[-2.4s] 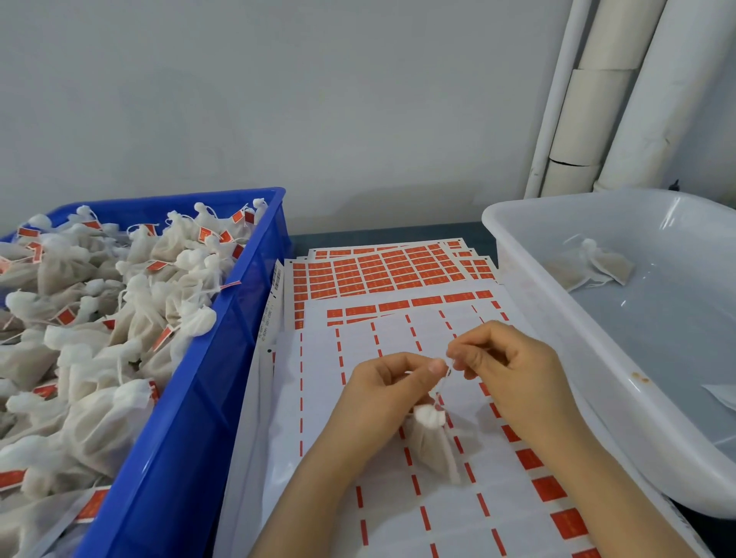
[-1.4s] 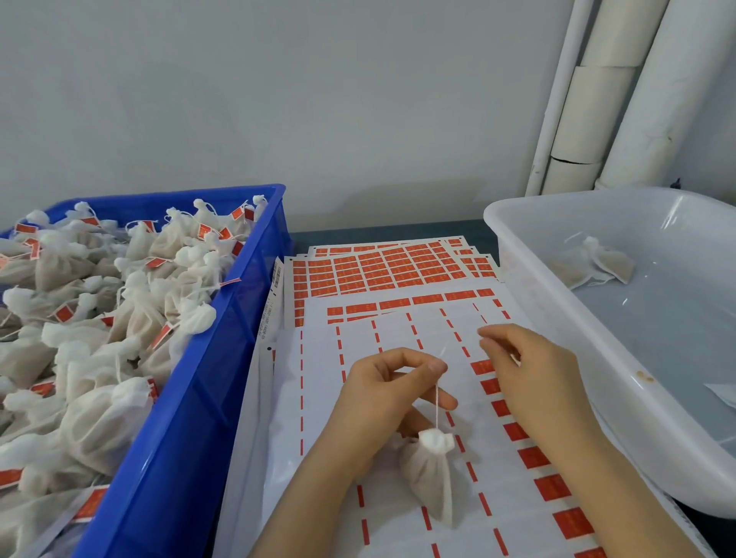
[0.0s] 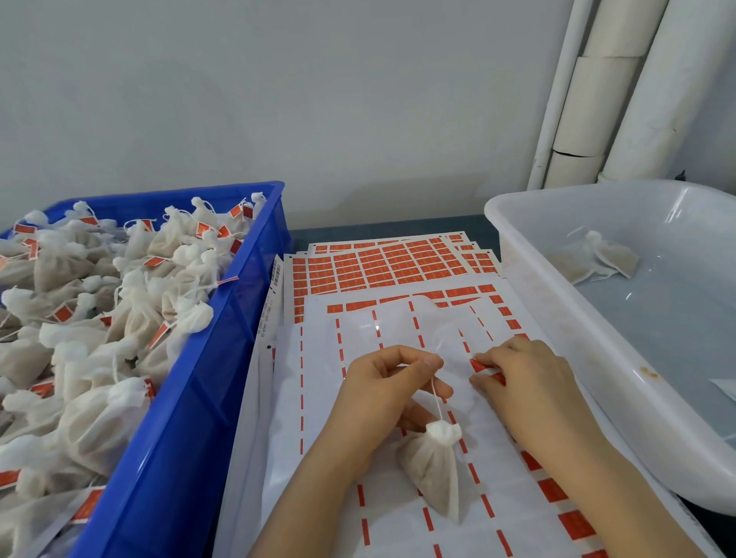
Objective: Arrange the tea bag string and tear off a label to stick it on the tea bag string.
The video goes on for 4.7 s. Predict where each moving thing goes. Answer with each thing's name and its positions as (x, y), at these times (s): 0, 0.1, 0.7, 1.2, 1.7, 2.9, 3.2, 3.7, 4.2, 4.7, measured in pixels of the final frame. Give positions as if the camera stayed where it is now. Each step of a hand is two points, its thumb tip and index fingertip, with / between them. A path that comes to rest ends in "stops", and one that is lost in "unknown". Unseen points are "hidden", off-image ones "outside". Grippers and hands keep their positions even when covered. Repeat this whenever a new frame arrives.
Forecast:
white drawstring tea bag: (435, 467) (435, 467) (438, 465) (437, 456) stops
red sticker label: (478, 365) (478, 365) (480, 364) (488, 360) (507, 342) (476, 322) (469, 303) (434, 349) (430, 351) (434, 345)
left hand: (436, 353)/(446, 362) (438, 354)/(448, 363) (435, 352)/(446, 359) (421, 338)/(432, 339) (417, 333)/(428, 339) (412, 329)/(429, 332) (412, 327)/(428, 332) (416, 334)/(432, 331) (431, 345)/(448, 340) (423, 344)/(452, 337)
right hand: (463, 359)/(468, 334) (463, 357)/(467, 333) (477, 346)/(475, 349) (482, 345)/(484, 344) (507, 327)/(511, 330) (489, 317)/(485, 311) (465, 330)/(478, 300) (445, 348)/(441, 309) (442, 349)/(440, 314) (449, 344)/(445, 321)

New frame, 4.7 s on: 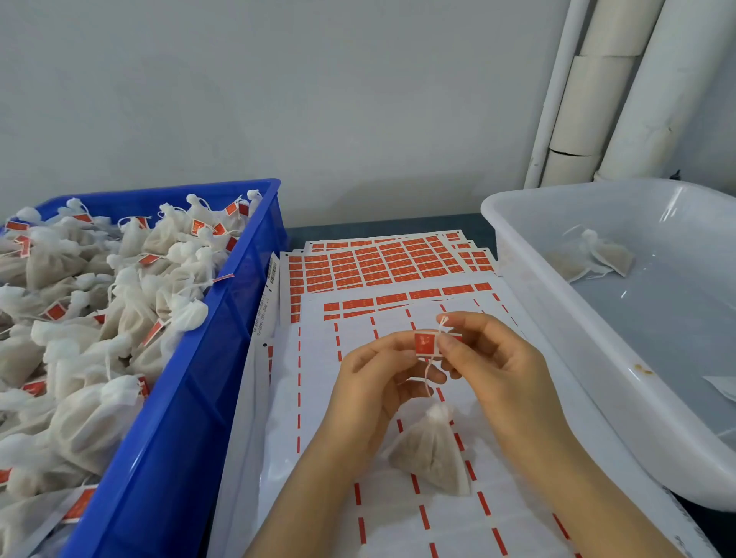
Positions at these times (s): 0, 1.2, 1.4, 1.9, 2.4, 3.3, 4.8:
white drawstring tea bag: (431, 451) (428, 447) (429, 443) (420, 430) stops
left hand: (419, 342)/(448, 335) (430, 337)/(416, 337) (436, 341)/(420, 336) (422, 331)/(418, 311) (433, 337)/(424, 310) (426, 337)/(430, 320) (421, 327)/(433, 327)
right hand: (445, 342)/(441, 319) (449, 326)/(446, 324) (453, 325)/(449, 322) (432, 338)/(434, 329) (451, 338)/(436, 325) (437, 344)/(438, 329) (437, 346)/(465, 321)

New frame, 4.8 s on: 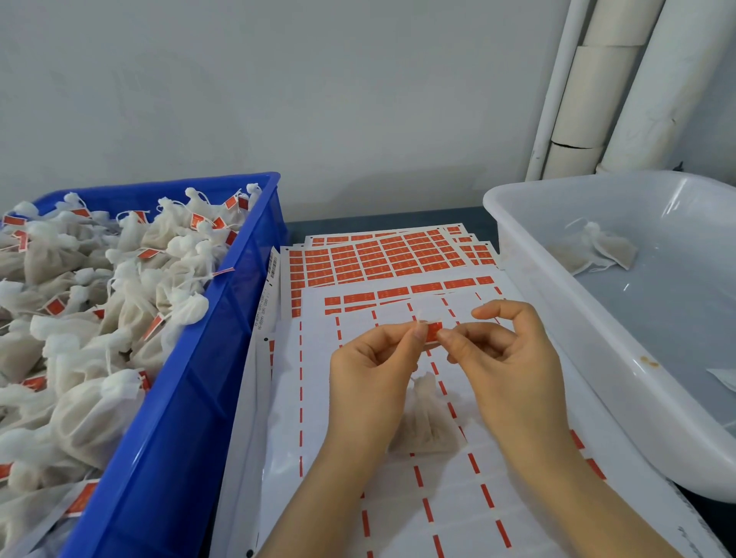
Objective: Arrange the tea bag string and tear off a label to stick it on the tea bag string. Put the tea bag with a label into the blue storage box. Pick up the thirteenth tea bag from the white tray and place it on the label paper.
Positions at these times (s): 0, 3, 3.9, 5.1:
white drawstring tea bag: hidden hidden outside (585, 242)
left hand: (424, 320)/(436, 320) (378, 337)/(391, 345) (387, 331)/(401, 339) (389, 331)/(402, 338)
right hand: (440, 339)/(469, 314) (436, 271)/(392, 284) outside (603, 193)/(584, 197)

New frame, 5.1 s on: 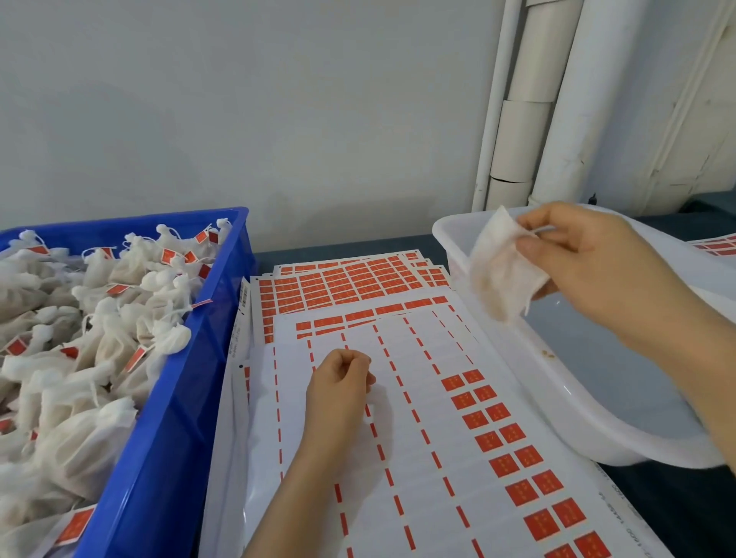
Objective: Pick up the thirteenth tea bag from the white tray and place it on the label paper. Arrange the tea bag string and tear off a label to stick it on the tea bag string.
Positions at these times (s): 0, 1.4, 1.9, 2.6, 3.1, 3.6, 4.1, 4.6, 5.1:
white drawstring tea bag: (504, 267) (386, 348) (381, 371) (370, 374) (365, 370) (356, 366) (363, 375) (367, 368) (372, 366)
left hand: (357, 350)/(369, 355) (381, 338)/(385, 334) (387, 336)/(387, 323) (378, 335)/(375, 340) (372, 342)/(376, 345) (376, 340)/(370, 342) (383, 346)/(379, 346) (378, 350)/(376, 343) (373, 342)/(374, 333)
right hand: (514, 230)/(499, 234) (410, 318)/(408, 313) (393, 335)/(390, 324) (394, 331)/(396, 335) (415, 319)/(415, 326) (415, 321)/(411, 330) (417, 335)/(416, 329) (404, 335)/(402, 311) (402, 338)/(392, 327)

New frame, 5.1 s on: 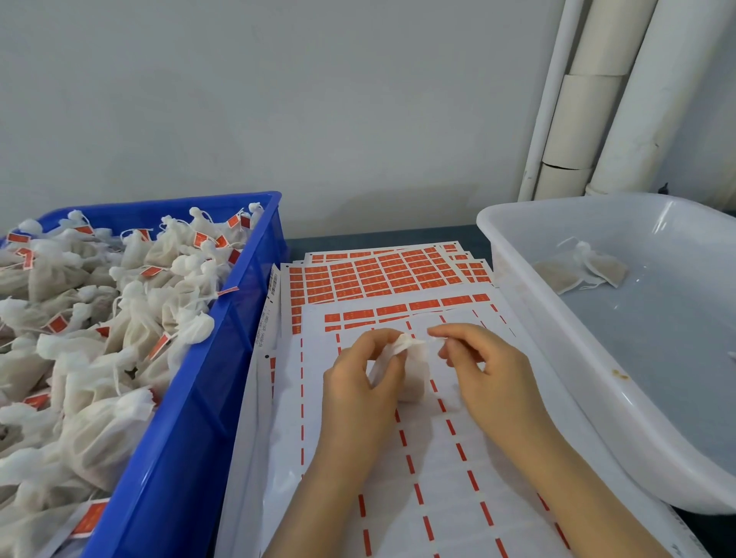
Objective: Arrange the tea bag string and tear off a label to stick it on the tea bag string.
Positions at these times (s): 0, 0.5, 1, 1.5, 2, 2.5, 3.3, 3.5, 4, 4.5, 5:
white drawstring tea bag: (405, 369) (404, 370) (411, 369) (387, 365) (365, 359) (386, 371) (381, 364) (380, 364) (389, 360) (412, 396) (406, 388)
left hand: (407, 342)/(409, 334) (402, 343)/(405, 335) (397, 339)/(396, 342) (386, 333)/(414, 361) (395, 380)/(389, 393) (388, 373)/(388, 348) (378, 346)/(384, 350) (386, 338)/(396, 338) (386, 332)/(398, 321) (419, 357)/(432, 364) (414, 340)/(433, 351)
right hand: (440, 340)/(429, 327) (446, 329)/(442, 296) (424, 346)/(426, 342) (400, 372)/(394, 373) (398, 406)/(399, 406) (389, 404)/(387, 407) (389, 392)/(389, 379) (383, 386)/(381, 388) (398, 354)/(401, 348) (424, 357)/(415, 346) (417, 356)/(408, 341)

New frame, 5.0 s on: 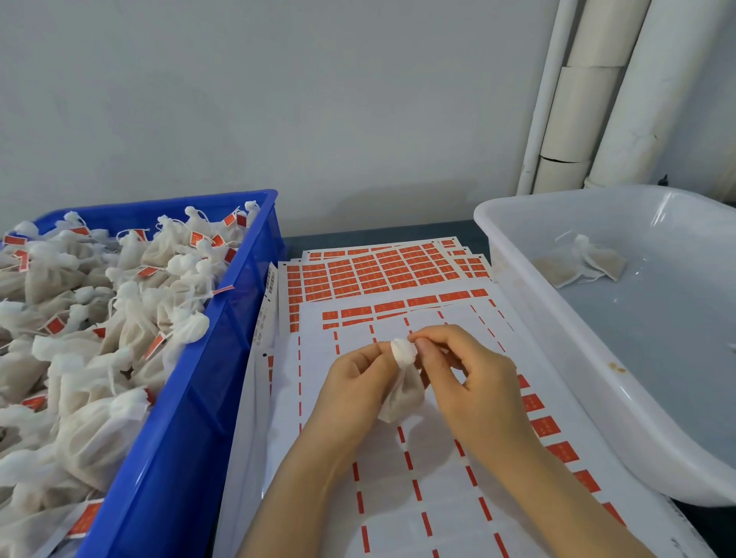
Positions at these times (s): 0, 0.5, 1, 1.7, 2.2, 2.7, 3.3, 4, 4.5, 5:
white drawstring tea bag: (403, 384) (398, 390) (400, 401) (421, 384) (422, 387) (423, 410) (429, 420) (448, 436) (446, 444) (439, 443)
left hand: (410, 336)/(429, 347) (379, 331)/(391, 337) (407, 339)/(426, 344) (456, 373)/(435, 340) (451, 393)/(440, 354) (428, 351)/(462, 368) (441, 364)/(468, 403) (446, 366)/(471, 368) (453, 370)/(466, 371) (427, 351)/(436, 359)
right hand: (413, 352)/(404, 337) (394, 366)/(404, 355) (409, 349)/(393, 327) (446, 328)/(434, 336) (469, 327)/(468, 317) (467, 317)/(458, 312) (456, 322)/(457, 326) (457, 319)/(438, 317) (443, 328)/(426, 318) (424, 325)/(415, 328)

